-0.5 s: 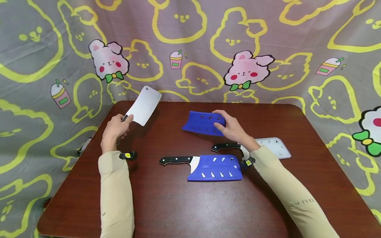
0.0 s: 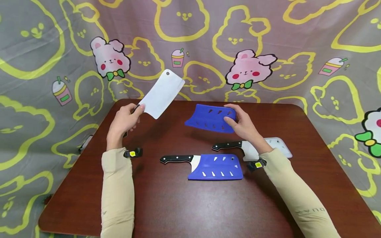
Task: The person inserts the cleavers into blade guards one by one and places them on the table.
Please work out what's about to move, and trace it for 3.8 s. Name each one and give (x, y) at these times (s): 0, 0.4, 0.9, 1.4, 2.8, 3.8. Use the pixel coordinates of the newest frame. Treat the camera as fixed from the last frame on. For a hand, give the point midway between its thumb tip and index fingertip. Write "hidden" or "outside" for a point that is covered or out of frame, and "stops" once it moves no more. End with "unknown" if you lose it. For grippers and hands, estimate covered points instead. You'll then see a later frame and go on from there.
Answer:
steel cleaver with black handle: (158, 98) (166, 96) (174, 101) (180, 107) (189, 117) (190, 134)
blue plastic blade guard: (211, 118) (225, 114) (242, 114) (250, 114) (255, 117) (248, 123)
left hand: (140, 111) (145, 111) (148, 114) (152, 118) (162, 126) (170, 136)
right hand: (224, 113) (241, 107) (262, 102) (275, 98) (282, 97) (274, 101)

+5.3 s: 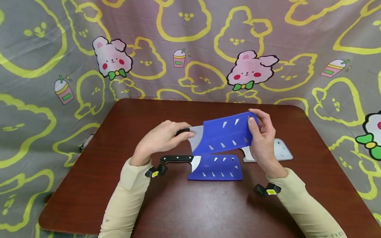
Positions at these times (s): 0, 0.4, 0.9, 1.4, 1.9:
steel cleaver with black handle: (213, 134) (210, 136) (206, 136) (198, 134) (190, 133)
blue plastic blade guard: (227, 133) (221, 136) (216, 136) (206, 133) (197, 132)
left hand: (192, 136) (192, 137) (186, 138) (178, 133) (171, 132)
right hand: (249, 115) (244, 117) (235, 119) (222, 124) (212, 125)

